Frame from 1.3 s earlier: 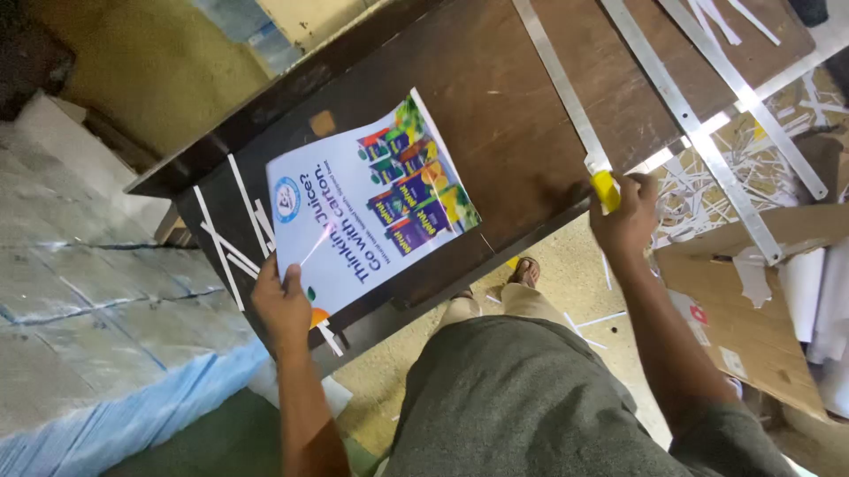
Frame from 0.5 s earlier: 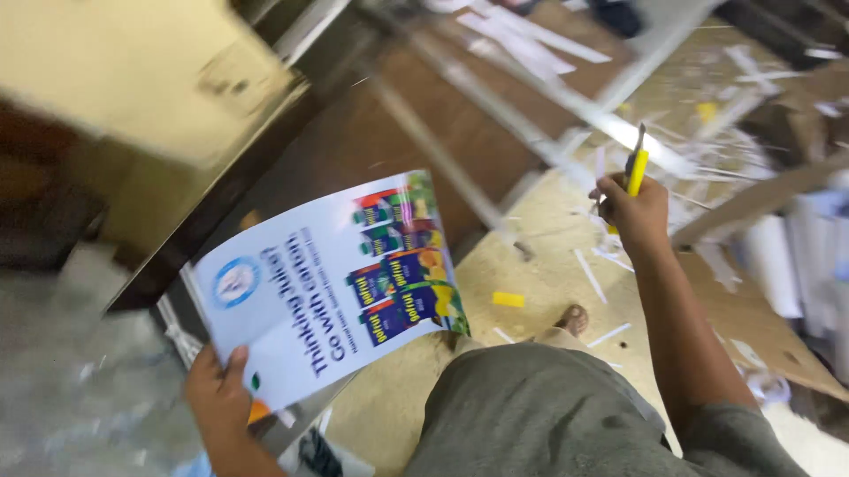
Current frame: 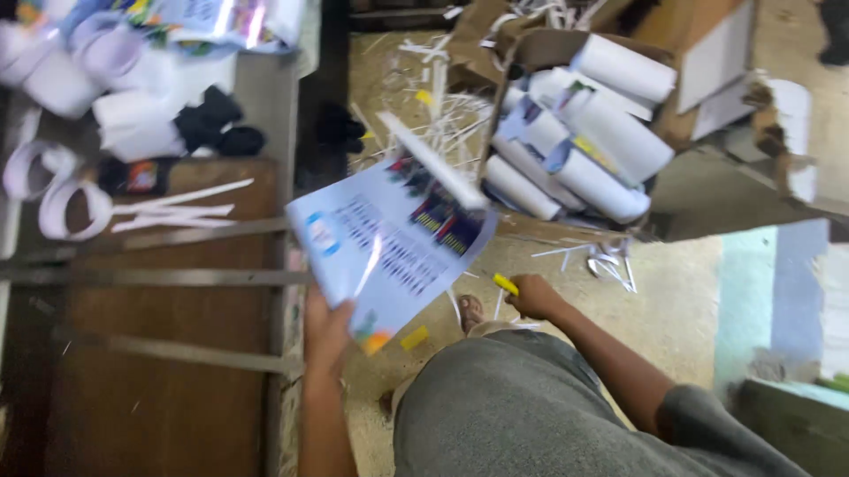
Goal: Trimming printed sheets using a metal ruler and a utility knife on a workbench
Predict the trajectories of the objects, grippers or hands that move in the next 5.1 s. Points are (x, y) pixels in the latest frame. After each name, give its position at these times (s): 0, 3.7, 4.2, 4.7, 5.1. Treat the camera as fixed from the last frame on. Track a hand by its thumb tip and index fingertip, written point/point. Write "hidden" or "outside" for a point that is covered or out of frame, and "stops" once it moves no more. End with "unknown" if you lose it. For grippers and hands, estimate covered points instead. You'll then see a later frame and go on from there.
yellow utility knife: (505, 284) hidden hidden (491, 244) (410, 323)
left hand: (354, 300)/(329, 263) outside outside outside outside

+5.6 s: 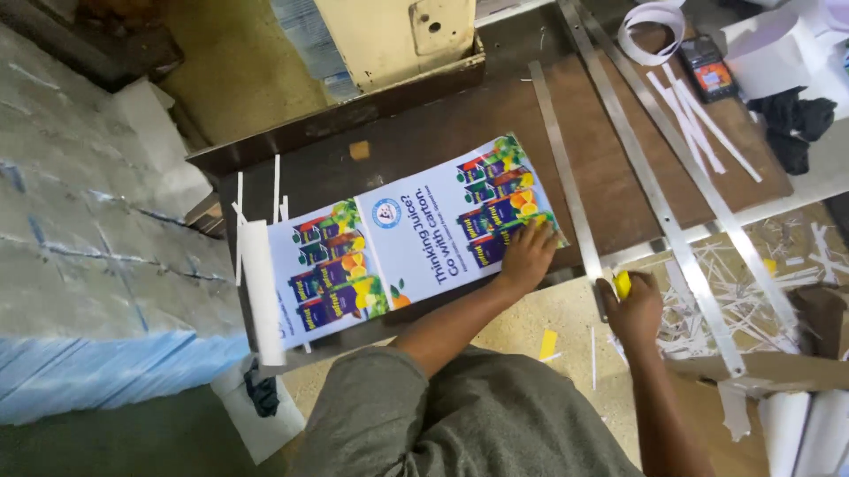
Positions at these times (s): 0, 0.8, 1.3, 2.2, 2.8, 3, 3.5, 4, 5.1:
yellow utility knife: (622, 284) (631, 298) (526, 351) (439, 320) (444, 306) (443, 303) stops
metal ruler: (568, 186) (608, 156) (482, 215) (406, 221) (408, 243) stops
printed juice poster sheet: (391, 252) (436, 221) (418, 221) (396, 216) (394, 214) (396, 211) (398, 207) (402, 206) (407, 210)
left hand: (555, 242)/(557, 233) (573, 233)/(593, 218) (431, 205)/(425, 182) (388, 198)/(380, 173) (401, 216)/(381, 179) (400, 221)/(380, 178) (403, 227)/(383, 177) stops
right hand: (602, 283)/(619, 283) (622, 287)/(635, 272) (510, 341)/(526, 322) (430, 319)/(439, 307) (427, 306)/(431, 305) (427, 304)/(429, 303) stops

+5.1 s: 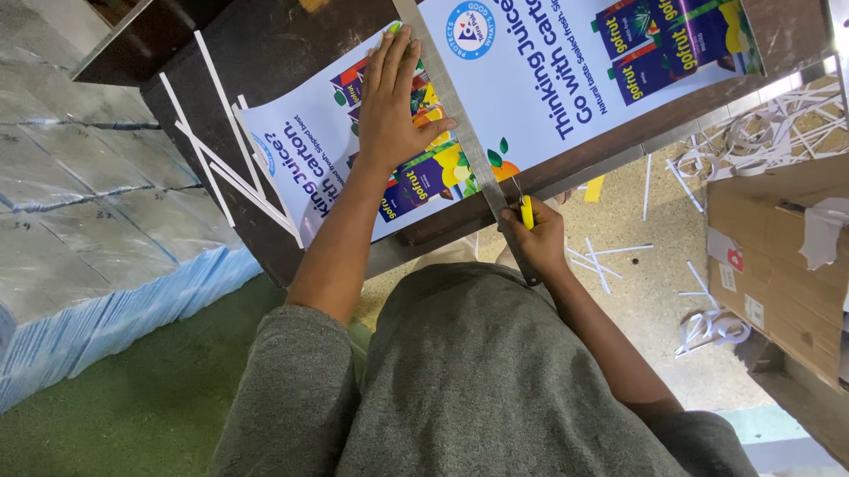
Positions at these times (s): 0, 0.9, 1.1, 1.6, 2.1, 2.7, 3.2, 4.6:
yellow utility knife: (527, 211) (528, 91) (455, 15) (442, 29) (446, 48) (503, 186) (531, 224) (514, 212)
metal ruler: (466, 133) (457, 123) (457, 123) (457, 123) (457, 123) (457, 123) (457, 123) (446, 144)
printed juice poster sheet: (478, 103) (467, 110) (467, 110) (467, 110) (467, 110) (467, 110) (467, 110) (339, 159)
left hand: (461, 117)/(417, 40) (461, 138)/(416, 32) (467, 142)/(420, 34) (468, 125)/(423, 31) (469, 129)/(423, 31) (465, 135)/(418, 31) (465, 142)/(414, 34) (450, 127)/(403, 50)
right hand: (505, 213)/(508, 216) (520, 124)/(534, 84) (470, 38)/(462, 5) (456, 48)/(436, 4) (462, 68)/(445, 27) (510, 206)/(502, 165) (541, 244)/(534, 203) (494, 221)/(495, 214)

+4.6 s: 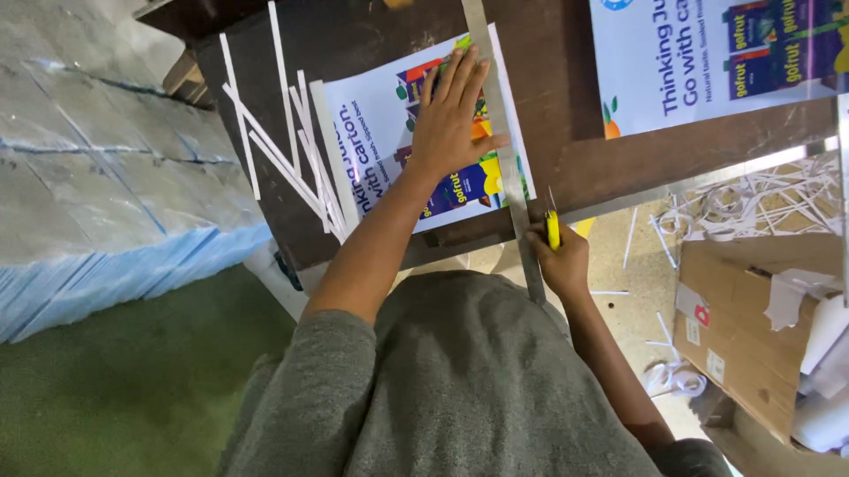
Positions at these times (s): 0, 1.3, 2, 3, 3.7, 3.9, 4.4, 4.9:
yellow utility knife: (552, 228) (554, 226) (555, 224) (557, 224) (556, 226) (556, 225) (565, 157) (506, 29)
metal ruler: (505, 152) (510, 153) (510, 151) (510, 150) (507, 152) (507, 152) (501, 135) (501, 135)
left hand: (514, 136)/(486, 60) (514, 149)/(485, 56) (515, 148)/(484, 55) (515, 147)/(483, 55) (514, 149)/(482, 55) (514, 148)/(482, 55) (511, 150)/(480, 51) (505, 154)/(478, 49)
right hand: (531, 234)/(532, 228) (535, 230)/(535, 229) (536, 230)/(535, 229) (535, 230)/(535, 227) (534, 229)/(534, 227) (534, 229)/(534, 227) (554, 176)/(570, 155) (516, 58)/(512, 28)

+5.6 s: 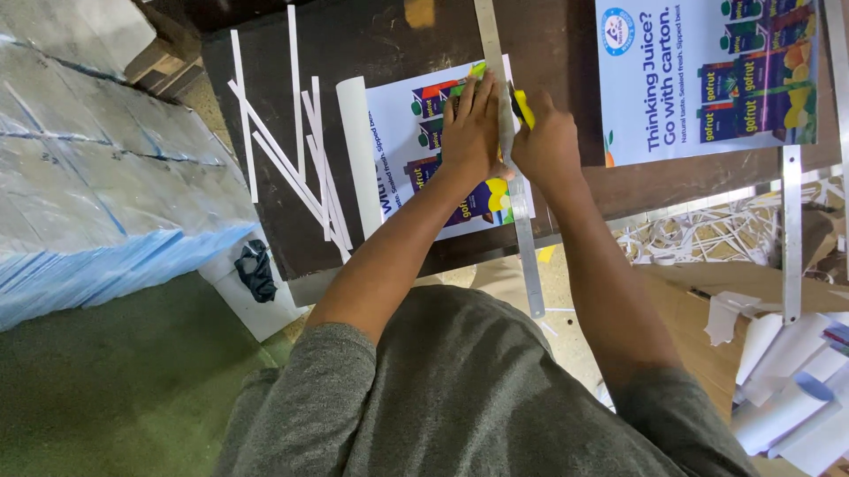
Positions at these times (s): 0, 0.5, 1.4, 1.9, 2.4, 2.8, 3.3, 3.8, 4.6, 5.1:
yellow utility knife: (524, 109) (540, 212) (552, 244) (625, 275) (637, 274) (613, 225) (710, 268) (531, 243) (543, 268) (616, 311)
metal ruler: (511, 156) (511, 156) (511, 156) (511, 156) (511, 156) (511, 156) (511, 156) (518, 148) (534, 205) (592, 243)
printed juice poster sheet: (424, 156) (424, 156) (424, 156) (424, 156) (424, 156) (424, 156) (410, 166) (410, 162) (586, 22) (627, 59)
single juice poster: (706, 77) (706, 77) (706, 77) (706, 77) (706, 77) (706, 77) (706, 77) (706, 77) (706, 77) (699, 103)
thin white paper strip: hidden (516, 127) (516, 127) (573, 190) (585, 192) (571, 179) hidden hidden hidden hidden
left hand: (511, 179)/(496, 79) (511, 178)/(493, 79) (510, 181)/(493, 84) (510, 180)/(499, 85) (576, 285)/(607, 270) (489, 237)/(515, 213) (315, 206)/(294, 205) (315, 203)/(318, 195) (525, 81)/(505, 74) (625, 96)/(583, 67)
right hand: (533, 128)/(529, 112) (545, 229)/(542, 207) (556, 259)/(557, 233) (626, 304)/(633, 275) (619, 288)/(647, 277) (609, 232)/(630, 230) (685, 274)/(702, 280) (527, 257)/(549, 244) (539, 284)/(559, 257) (617, 325)/(629, 293)

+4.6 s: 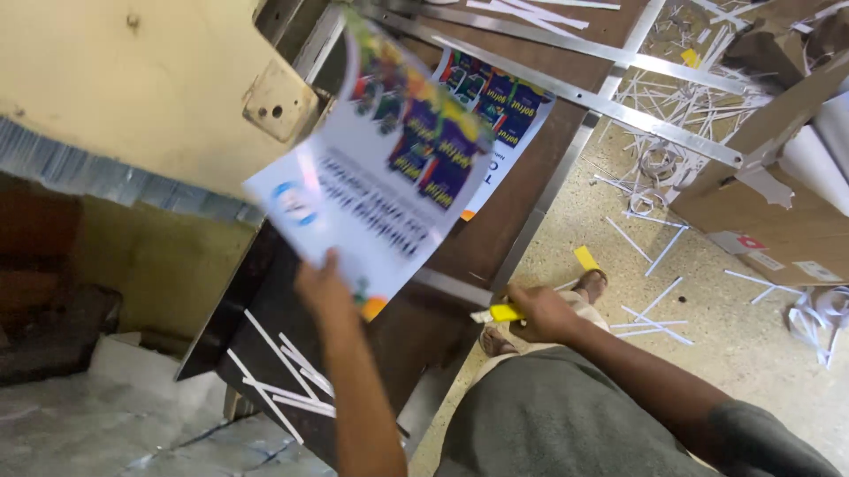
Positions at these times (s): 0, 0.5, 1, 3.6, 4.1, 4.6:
yellow utility knife: (501, 313) (561, 298) (847, 226) hidden outside outside
metal ruler: (444, 284) (490, 273) (762, 171) hidden (834, 34) (721, 81)
printed juice poster sheet: (378, 172) (442, 147) (453, 51) hidden hidden hidden
single juice poster: (501, 119) (491, 138) (478, 162) hidden hidden hidden
left hand: (343, 246)/(336, 250) (436, 177)/(405, 186) (490, 92)/(472, 78) unknown
right hand: (514, 324)/(501, 296) (577, 306)/(554, 278) outside/(817, 212) unknown

